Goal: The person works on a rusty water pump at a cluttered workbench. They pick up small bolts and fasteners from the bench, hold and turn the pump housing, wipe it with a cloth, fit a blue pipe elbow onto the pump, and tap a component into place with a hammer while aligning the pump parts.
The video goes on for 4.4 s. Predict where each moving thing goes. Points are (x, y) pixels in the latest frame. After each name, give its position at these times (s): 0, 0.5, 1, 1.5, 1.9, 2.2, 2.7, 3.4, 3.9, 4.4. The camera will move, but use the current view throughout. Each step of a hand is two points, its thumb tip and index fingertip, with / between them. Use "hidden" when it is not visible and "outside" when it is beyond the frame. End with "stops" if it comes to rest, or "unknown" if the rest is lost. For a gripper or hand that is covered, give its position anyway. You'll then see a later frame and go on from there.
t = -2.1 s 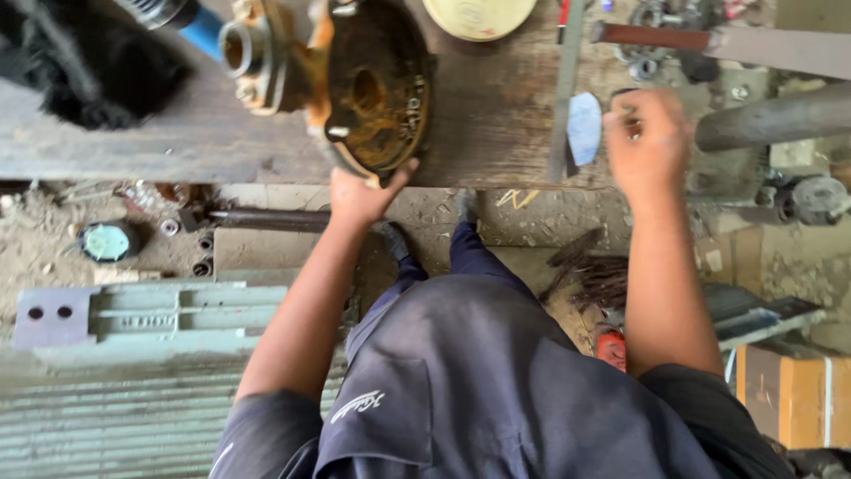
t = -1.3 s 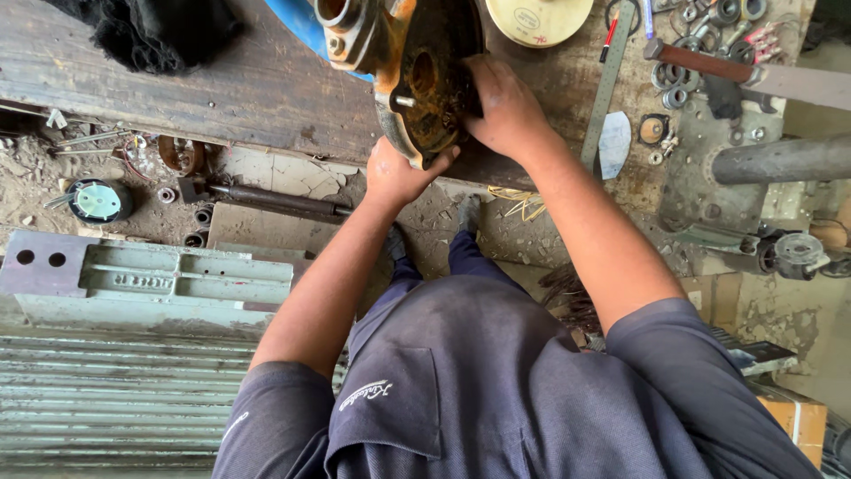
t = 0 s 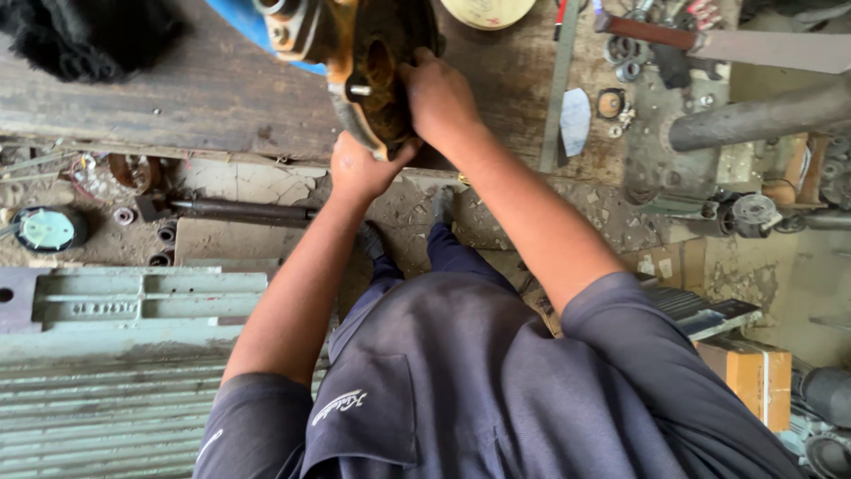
rusty pump housing: (372, 64) (398, 55) (409, 52) (404, 53) (404, 50) (404, 50) (405, 47) (403, 47) (429, 48) (423, 52)
small nuts and bolts: hidden hidden hidden hidden hidden hidden hidden (654, 75) (717, 88) (719, 93)
left hand: (421, 141)/(395, 125) (444, 137)/(419, 113) (454, 132)/(434, 112) (452, 134)/(431, 114) (452, 131)/(436, 108) (453, 129)/(435, 110) (454, 130)/(434, 106) (463, 135)/(442, 117) (477, 128)/(453, 105) (473, 132)/(451, 112)
right hand: (409, 79)/(399, 73) (448, 84)/(434, 67) (461, 84)/(440, 73) (455, 88)/(437, 80) (458, 70)/(445, 58) (467, 91)/(442, 64) (465, 80)/(432, 64) (641, 87)/(647, 77) (714, 99)/(715, 92) (722, 100)/(727, 86)

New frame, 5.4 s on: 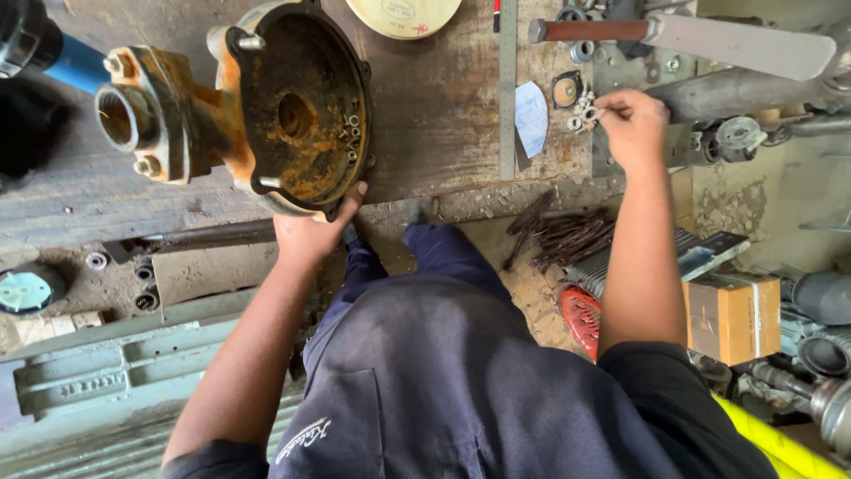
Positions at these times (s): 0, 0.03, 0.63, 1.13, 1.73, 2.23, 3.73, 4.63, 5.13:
small nuts and bolts: (592, 112) (592, 112) (565, 116) (565, 116) (565, 116) (565, 116) hidden hidden hidden
small nuts and bolts: hidden hidden hidden hidden hidden hidden (576, 119) (553, 138) (553, 138)
left hand: (364, 193)/(340, 171) (363, 192)/(339, 171) (356, 193)/(337, 172) (349, 194)/(323, 171) (349, 193)/(325, 170) (349, 192)/(327, 171) (352, 193)/(329, 171) (349, 192)/(327, 169) (347, 191)/(316, 163)
right hand: (598, 104)/(600, 96) (598, 106)/(599, 97) (356, 142)/(334, 98) (336, 146)/(324, 118) (341, 144)/(323, 128) (343, 137)/(326, 125) (582, 107)/(583, 87) (349, 160)/(339, 120) (349, 148)/(330, 128)

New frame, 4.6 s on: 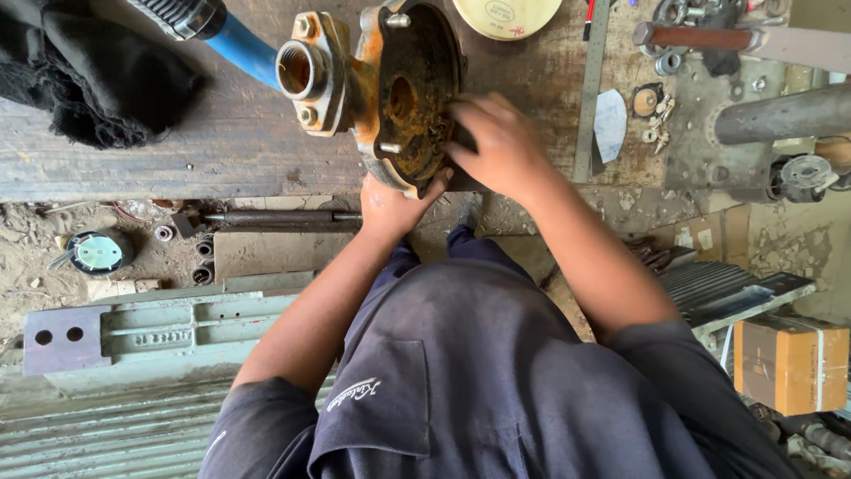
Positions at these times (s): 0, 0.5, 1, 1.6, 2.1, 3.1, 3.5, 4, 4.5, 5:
rusty pump housing: (392, 98) (392, 94) (393, 100) (383, 98) (378, 93) (414, 88) (403, 88) (397, 91) (390, 94) (397, 90)
small nuts and bolts: hidden hidden hidden (552, 123) (681, 94) (696, 81) stops
left hand: (450, 177)/(430, 154) (446, 177)/(420, 149) (449, 177)/(428, 153) (448, 178)/(429, 158) (449, 177)/(427, 152) (474, 163)/(453, 139) (465, 166)/(447, 148) (461, 169)/(444, 148) (454, 171)/(436, 149) (461, 166)/(431, 141)
right hand: (454, 147)/(452, 108) (452, 137)/(438, 118) (446, 131)/(437, 114) (560, 119)/(558, 111) (693, 83)/(691, 77) (489, 123)/(483, 108) (465, 118)/(460, 119) (458, 128)/(455, 124) (461, 122)/(459, 125) (453, 123)/(451, 125)

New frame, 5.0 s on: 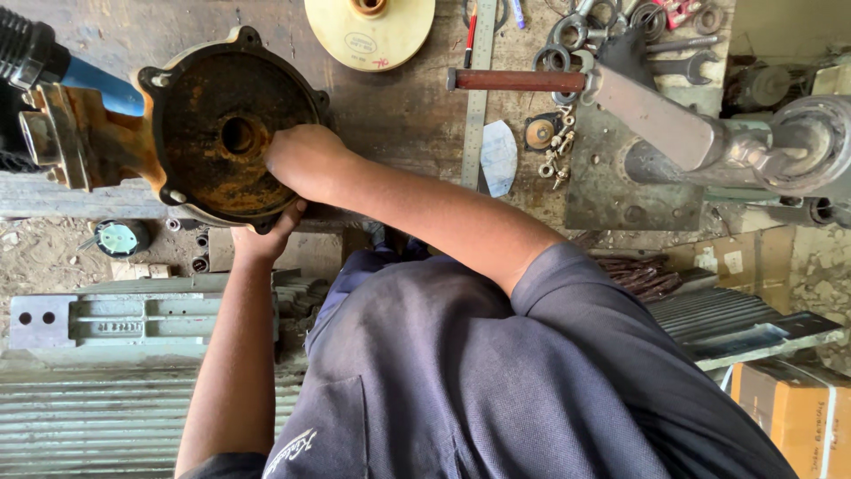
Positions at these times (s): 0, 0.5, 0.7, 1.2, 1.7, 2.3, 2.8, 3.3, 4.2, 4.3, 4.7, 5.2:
small metal nuts: hidden hidden hidden hidden (294, 131) (561, 129) hidden hidden hidden hidden hidden hidden
left hand: (305, 204)/(279, 178) (309, 202)/(295, 188) (308, 200)/(294, 182) (307, 200)/(291, 177) (301, 205)/(285, 180) (296, 207)/(261, 180) (293, 205)/(309, 205) (289, 208)/(297, 202) (288, 209)/(294, 206) (289, 210)/(296, 209) (291, 208)/(306, 225) (289, 207)/(304, 227)
right hand: (290, 163)/(292, 164) (308, 149)/(303, 145) (313, 154)/(311, 145) (317, 146)/(300, 139) (292, 147)/(279, 124) (564, 127)/(572, 120) (427, 199)/(431, 195) (297, 173)/(279, 154) (281, 183)/(279, 168) (290, 180)/(290, 173) (299, 168)/(299, 153) (561, 174)/(558, 164)

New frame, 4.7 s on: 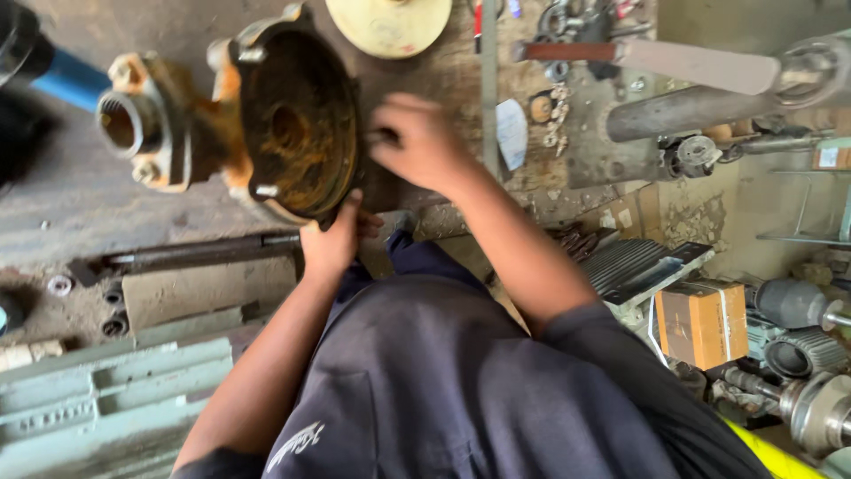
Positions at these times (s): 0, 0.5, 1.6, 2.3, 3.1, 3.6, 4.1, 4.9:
rusty pump housing: (269, 128) (246, 133) (229, 140) (228, 139) (272, 128) (305, 123) (291, 147) (270, 129)
left hand: (357, 192)/(368, 210) (349, 193)/(362, 213) (341, 199)/(347, 205) (339, 199)/(352, 216) (358, 190)/(366, 208) (359, 186)/(356, 188) (360, 192)/(367, 205) (354, 194)/(364, 223)
right hand: (382, 142)/(381, 127) (588, 128)/(585, 119) (590, 89)/(592, 83) (591, 58)/(594, 49) (432, 171)/(436, 150) (347, 127)/(347, 105) (566, 142)/(573, 135) (557, 150)/(567, 139)

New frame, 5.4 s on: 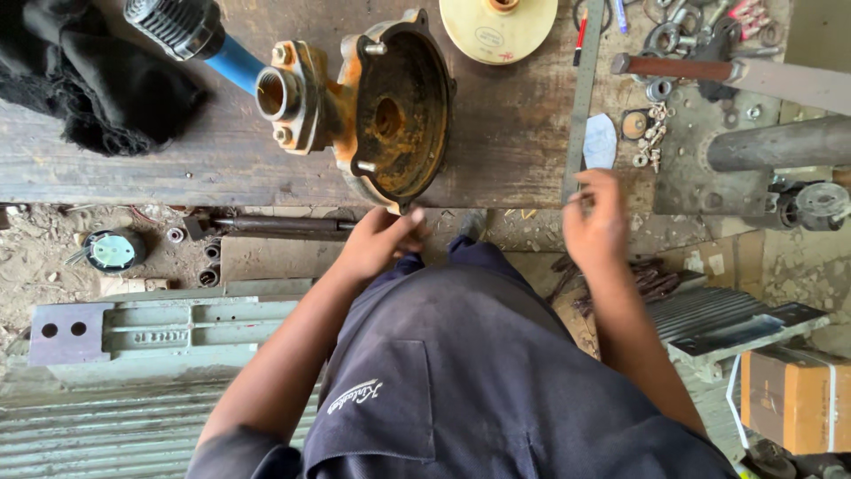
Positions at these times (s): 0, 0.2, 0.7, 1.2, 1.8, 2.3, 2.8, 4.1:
left hand: (418, 211)/(420, 216) (375, 229)/(373, 211) (305, 256)/(316, 237) (394, 291)/(397, 278) (420, 259)/(418, 255) (369, 321)/(368, 314) (250, 326)/(247, 318) unknown
right hand: (575, 197)/(583, 178) (542, 187)/(554, 159) (554, 178)/(557, 159) (487, 199)/(491, 166) (494, 194)/(496, 162) (504, 205)/(502, 194) (309, 318)/(299, 307) (144, 242)/(122, 237)

